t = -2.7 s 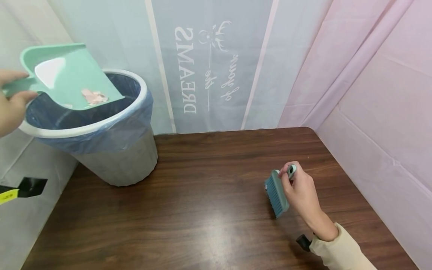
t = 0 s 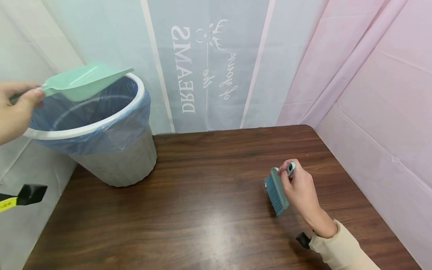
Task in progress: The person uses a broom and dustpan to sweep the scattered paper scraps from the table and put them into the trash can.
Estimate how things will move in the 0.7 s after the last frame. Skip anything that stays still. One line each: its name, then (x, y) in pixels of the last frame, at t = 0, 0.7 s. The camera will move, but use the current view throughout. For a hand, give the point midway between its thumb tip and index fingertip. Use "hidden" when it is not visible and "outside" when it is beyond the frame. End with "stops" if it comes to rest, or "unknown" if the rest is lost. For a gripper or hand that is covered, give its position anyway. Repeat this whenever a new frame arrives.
mint green dustpan: (84, 81) (129, 100)
left hand: (34, 81) (81, 104)

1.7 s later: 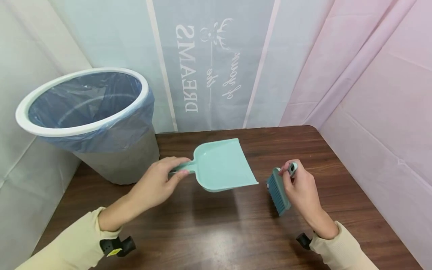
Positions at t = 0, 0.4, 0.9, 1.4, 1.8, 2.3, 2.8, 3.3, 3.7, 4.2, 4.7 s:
mint green dustpan: (220, 166) (224, 184) (224, 198) (224, 200) (225, 199) (226, 200) (226, 199) stops
teal hand brush: (281, 187) (281, 187) (281, 188) (280, 187) (277, 187) (242, 200) (237, 203) (233, 199) stops
left hand: (192, 169) (201, 187) (205, 199) (206, 200) (207, 200) (209, 200) (210, 199) (211, 198) stops
right hand: (290, 171) (290, 171) (290, 171) (287, 172) (283, 174) (252, 208) (236, 234) (230, 241) (229, 243) (222, 236) (223, 236)

